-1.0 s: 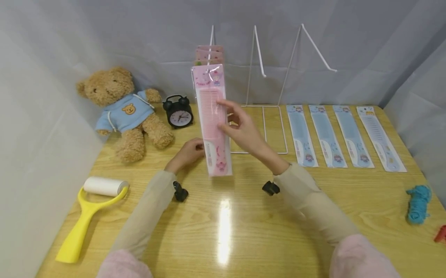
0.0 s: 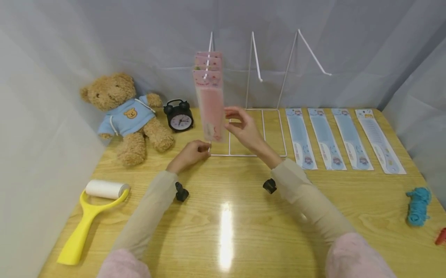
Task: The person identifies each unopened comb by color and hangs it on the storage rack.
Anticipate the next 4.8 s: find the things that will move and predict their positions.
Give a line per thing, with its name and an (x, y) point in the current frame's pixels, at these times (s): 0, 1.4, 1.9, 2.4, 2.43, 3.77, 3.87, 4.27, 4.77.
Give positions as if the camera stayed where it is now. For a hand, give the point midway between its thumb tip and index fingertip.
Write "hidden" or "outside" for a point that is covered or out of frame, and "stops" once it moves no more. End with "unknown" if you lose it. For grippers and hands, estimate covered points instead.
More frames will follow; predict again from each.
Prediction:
blue packaged comb: (300, 138) (300, 138) (299, 138) (298, 138) (298, 138) (302, 134) (302, 132) (295, 131) (302, 132)
right hand: (220, 118) (287, 139) (290, 143) (289, 143) (289, 143) (295, 138) (295, 137) (289, 144) (292, 153)

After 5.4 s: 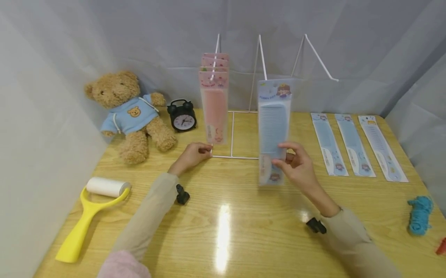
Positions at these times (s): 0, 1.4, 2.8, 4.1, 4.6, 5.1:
blue packaged comb: (274, 133) (257, 99) (252, 87) stops
right hand: (268, 154) (251, 117) (269, 118) (315, 143) (317, 148) (318, 148)

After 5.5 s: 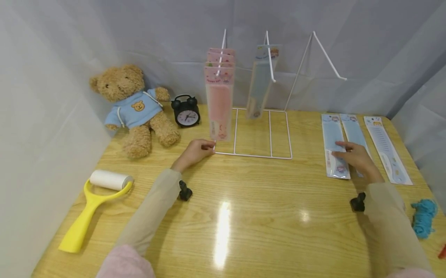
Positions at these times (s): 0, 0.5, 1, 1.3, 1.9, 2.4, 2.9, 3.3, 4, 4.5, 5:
blue packaged comb: (335, 145) (333, 144) (312, 142) (299, 139) (272, 128) (264, 114) (261, 103) (253, 97) stops
right hand: (324, 146) (325, 143) (305, 148) (293, 153) (271, 146) (263, 131) (260, 119) (263, 121) (290, 127) (329, 140) (348, 150)

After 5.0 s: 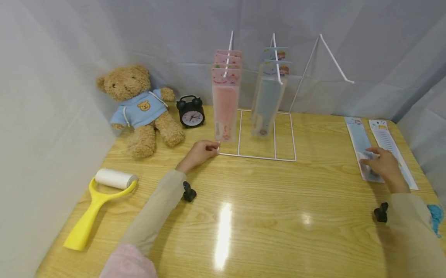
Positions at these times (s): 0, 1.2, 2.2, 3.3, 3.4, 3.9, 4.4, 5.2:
blue packaged comb: (363, 148) (364, 149) (325, 152) (276, 130) (274, 127) (271, 110) (271, 105) (271, 104)
right hand: (353, 152) (355, 151) (319, 156) (274, 145) (272, 142) (267, 126) (267, 120) (267, 126)

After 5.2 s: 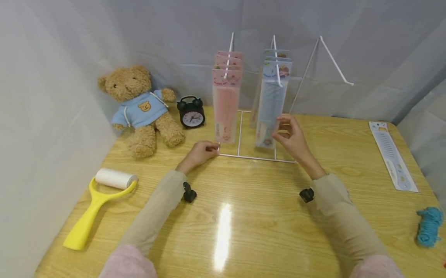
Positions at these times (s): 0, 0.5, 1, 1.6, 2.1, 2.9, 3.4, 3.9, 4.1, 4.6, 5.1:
pale lavender packaged comb: (392, 155) (392, 155) (392, 155) (392, 155) (389, 154) (390, 158) (382, 153) (372, 135) (354, 134) (312, 140) (290, 139)
right hand: (267, 128) (273, 132) (302, 142) (350, 149) (380, 157) (380, 162) (373, 157) (361, 145) (345, 147) (310, 157) (287, 158)

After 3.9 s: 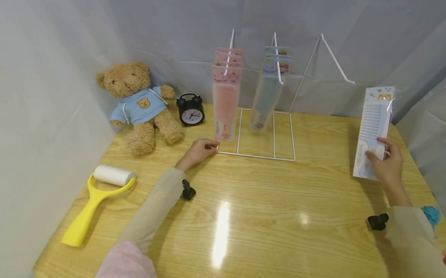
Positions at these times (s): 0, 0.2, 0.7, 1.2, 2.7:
pale lavender packaged comb: (373, 134) (355, 133) (314, 137) (292, 135) hidden
right hand: (360, 144) (344, 146) (309, 155) (287, 156) unknown

